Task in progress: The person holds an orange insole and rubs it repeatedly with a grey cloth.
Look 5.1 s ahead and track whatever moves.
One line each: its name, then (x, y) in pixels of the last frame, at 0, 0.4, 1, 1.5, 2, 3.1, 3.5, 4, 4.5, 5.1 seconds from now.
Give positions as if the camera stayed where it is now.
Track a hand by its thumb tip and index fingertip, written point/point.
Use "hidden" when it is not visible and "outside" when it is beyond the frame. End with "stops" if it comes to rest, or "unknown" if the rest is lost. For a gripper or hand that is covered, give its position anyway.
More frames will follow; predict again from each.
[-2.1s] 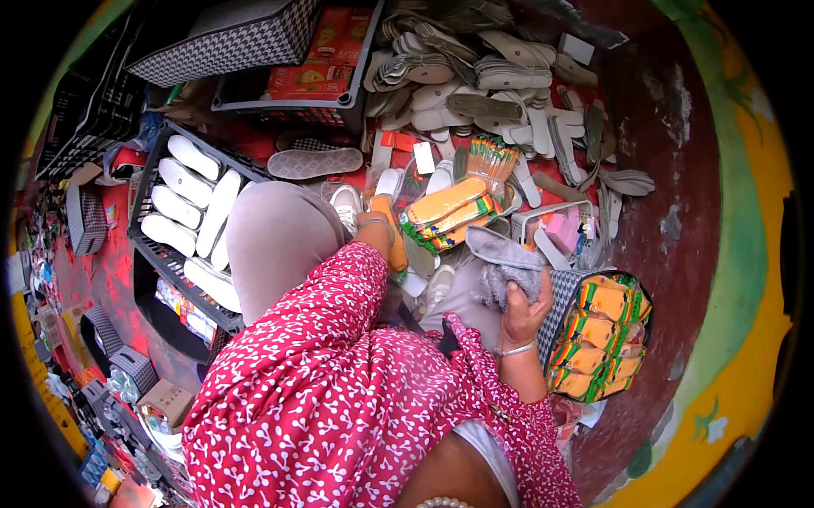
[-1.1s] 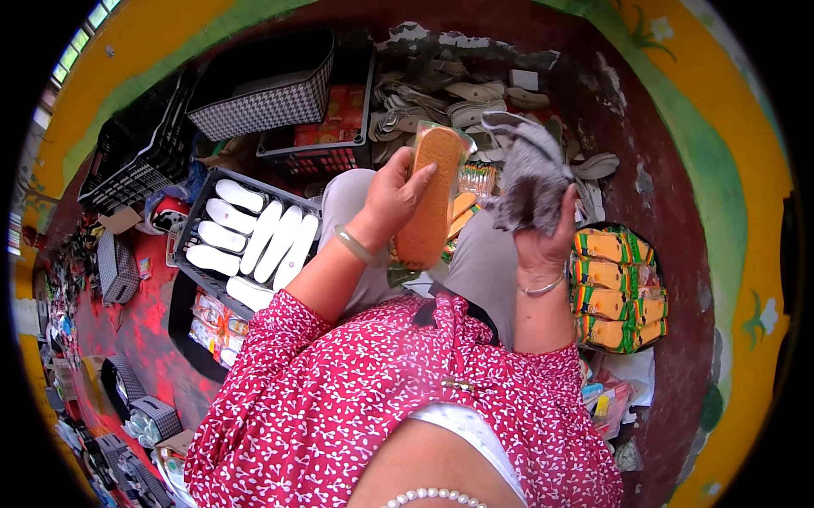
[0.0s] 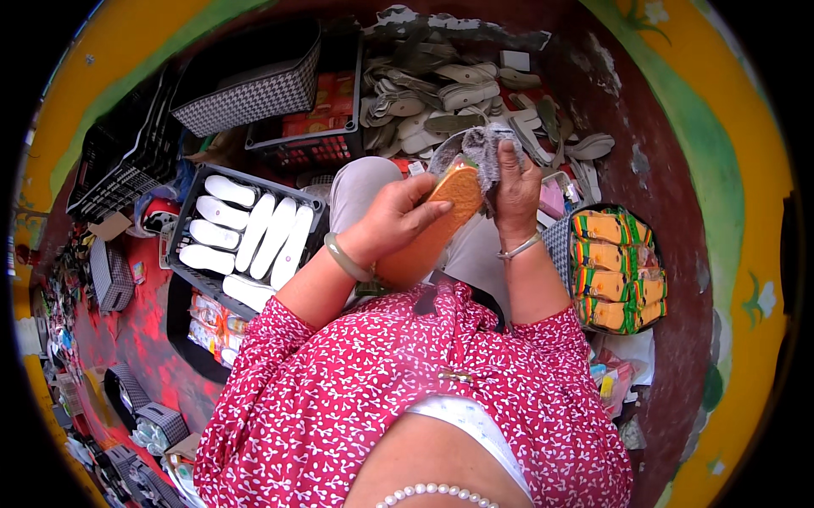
orange insole in plastic packet: (432, 225) (418, 215) (413, 216) (381, 189) (413, 187) (342, 152) (393, 164) (405, 175) (345, 144) (374, 133)
grey cloth: (473, 152) (463, 147) (468, 171) (498, 164) (459, 184) (476, 212) (452, 184) (433, 197) (443, 219) (427, 189)
left hand: (444, 205)/(442, 198) (428, 195)/(423, 191) (423, 186)/(429, 180) (377, 148)/(385, 142) (411, 168)/(410, 158) (324, 112)/(332, 110) (380, 127)/(384, 125) (398, 140)/(402, 135) (318, 112)/(328, 106) (340, 107)/(349, 99)
right hand: (511, 141)/(488, 142) (500, 147)/(470, 146) (462, 171)/(452, 158) (533, 155)/(492, 146) (456, 172)/(447, 149) (465, 207)/(460, 196) (472, 163)/(440, 162) (420, 191)/(415, 180) (431, 216)/(422, 214) (414, 196)/(409, 176)

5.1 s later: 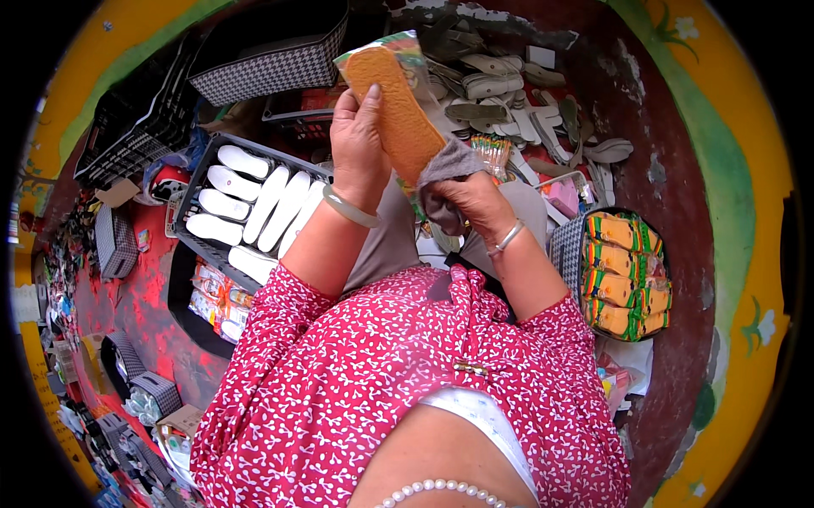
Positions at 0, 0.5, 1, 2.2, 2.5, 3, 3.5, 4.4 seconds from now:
orange insole in plastic packet: (398, 117) (437, 120) (425, 115) (434, 108) (429, 110) (333, 76) (409, 87) (417, 120)
grey cloth: (446, 178) (453, 199) (462, 211) (457, 209) (461, 209) (468, 219) (463, 199) (468, 208)
left hand: (367, 87)/(376, 80) (397, 98)/(408, 96) (428, 136)/(435, 126) (442, 141)/(447, 126) (436, 138)/(441, 125) (361, 96)/(359, 82) (436, 131)/(441, 115) (446, 142)/(454, 134)
right hand: (433, 184)/(428, 163) (444, 190)/(437, 167) (451, 195)/(445, 172) (440, 192)/(434, 166) (442, 194)/(437, 168) (466, 211)/(456, 192) (487, 165)/(465, 150) (458, 174)/(455, 156)

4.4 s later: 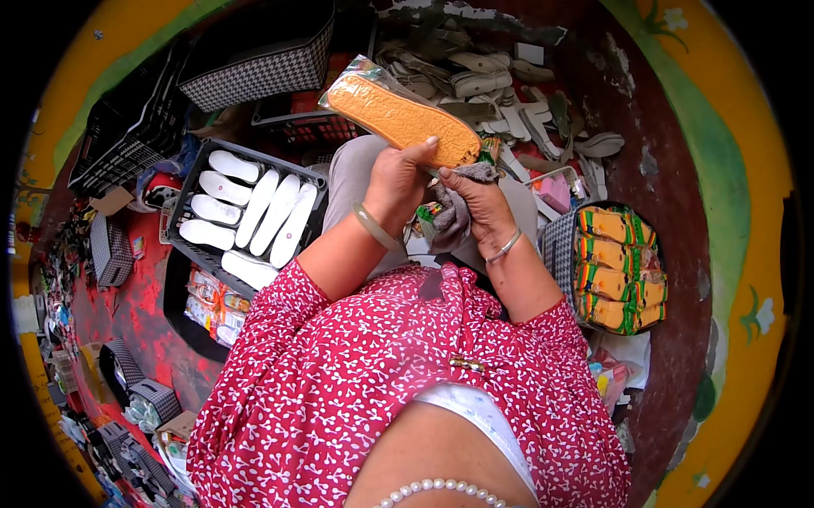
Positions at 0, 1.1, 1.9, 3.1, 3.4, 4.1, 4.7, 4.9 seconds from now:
orange insole in plastic packet: (402, 119) (300, 97) (396, 118) (348, 120) (400, 131) (432, 186) (439, 210) (448, 191)
grey cloth: (455, 206) (478, 211) (459, 201) (511, 181) (478, 176) (476, 147) (491, 138) (495, 169)
left hand: (432, 140)/(440, 132) (327, 97)/(329, 84) (419, 137)/(425, 126) (303, 96)/(351, 74) (360, 100)/(417, 89) (431, 133)/(464, 126) (454, 161)/(473, 143) (464, 173)/(468, 138)
right hand: (445, 173)/(442, 155) (500, 176)/(482, 170) (462, 178)/(463, 157) (489, 206)/(486, 178) (448, 201)/(443, 158) (446, 151)/(448, 128) (465, 128)/(462, 115) (524, 110)/(501, 114)

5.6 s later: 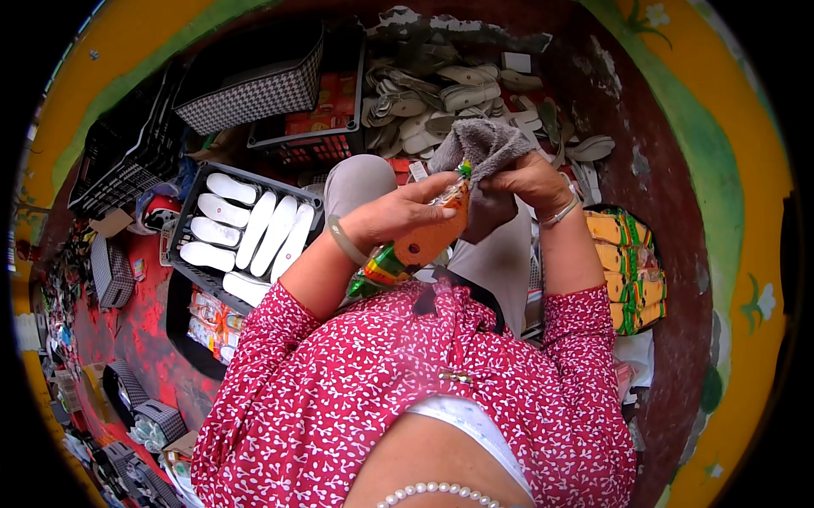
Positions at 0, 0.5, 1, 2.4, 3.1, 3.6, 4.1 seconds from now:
orange insole in plastic packet: (426, 234) (426, 228) (432, 222) (428, 217) (442, 205) (414, 166) (371, 145)
grey cloth: (483, 159) (492, 169) (518, 158) (463, 181) (499, 133) (452, 148) (410, 200)
left hand: (453, 209)/(460, 178) (441, 224)/(463, 194) (441, 213)/(461, 178) (432, 210)/(462, 163) (426, 208)/(454, 164) (397, 140)/(438, 135) (340, 124)/(377, 111)
right hand: (484, 177)/(471, 132) (477, 157)/(481, 144) (543, 134)/(540, 129) (437, 197)/(434, 175) (472, 147)/(465, 138) (420, 172)/(421, 150) (395, 234)/(383, 199)

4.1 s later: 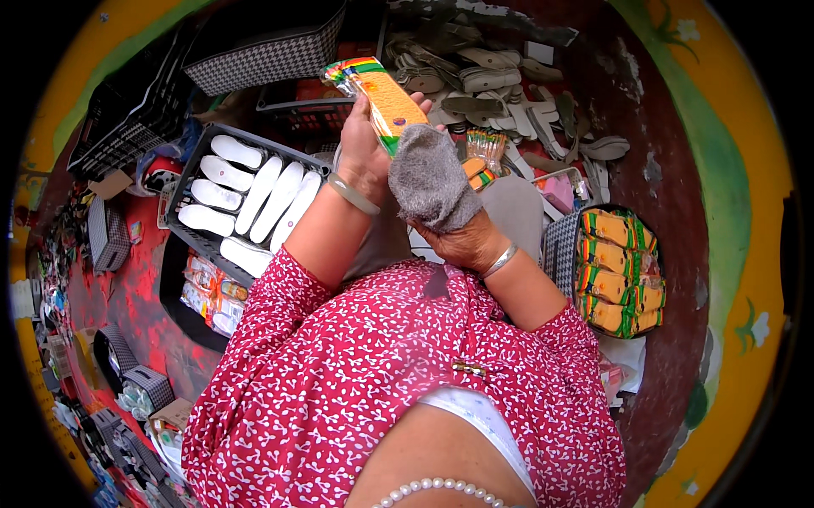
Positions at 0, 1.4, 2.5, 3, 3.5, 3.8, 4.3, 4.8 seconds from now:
orange insole in plastic packet: (392, 117) (437, 98) (365, 78) (369, 62) (415, 79) (403, 85) (385, 88) (385, 78)
grey cloth: (430, 178) (470, 189) (475, 221) (480, 198) (464, 188) (457, 193) (450, 194) (501, 168)
left hand: (361, 93)/(400, 83) (442, 128)/(456, 89) (374, 88)/(390, 83) (392, 88)/(414, 74) (456, 128)/(464, 117) (435, 116)/(449, 107) (403, 100)/(416, 91) (404, 100)/(419, 94)
right hand: (411, 211)/(402, 174) (457, 177)/(449, 150) (466, 208)/(451, 193) (486, 177)/(455, 157) (471, 154)/(459, 134) (453, 163)/(442, 144) (442, 175)/(435, 157) (507, 156)/(489, 140)

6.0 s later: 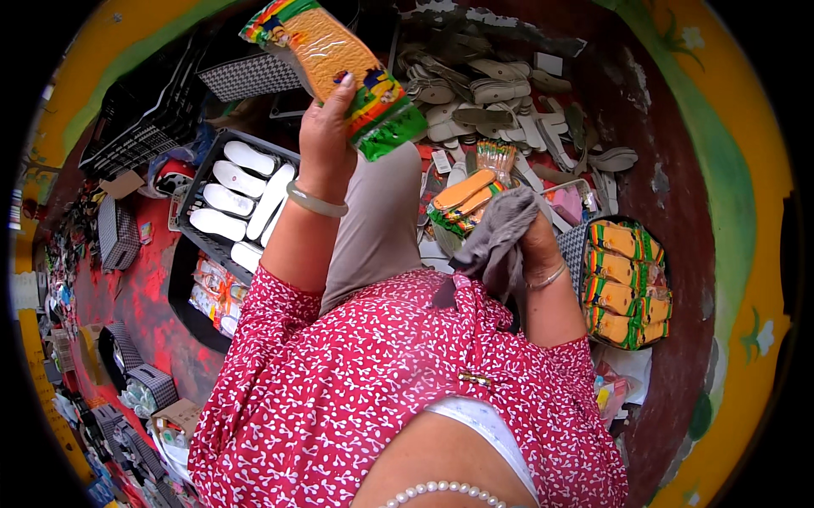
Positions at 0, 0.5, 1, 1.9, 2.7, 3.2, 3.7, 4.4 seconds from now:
orange insole in plastic packet: (333, 66) (461, 91) (410, 103) (427, 108) (370, 95) (485, 161) (493, 202) (454, 222)
grey cloth: (499, 236) (460, 208) (455, 205) (462, 198) (502, 209) (490, 207) (540, 192) (526, 204)
left hand: (350, 79)/(364, 69) (463, 149)/(470, 139) (425, 122)/(437, 116) (439, 131)/(449, 125) (380, 108)/(393, 104) (472, 219)/(484, 182) (462, 249)/(480, 224) (402, 237)/(433, 223)
right hand: (509, 198)/(484, 192) (453, 180)/(439, 165) (444, 179)/(432, 161) (457, 171)/(443, 161) (514, 181)/(501, 172) (482, 184)/(479, 166) (554, 162)/(546, 154) (515, 193)/(512, 181)

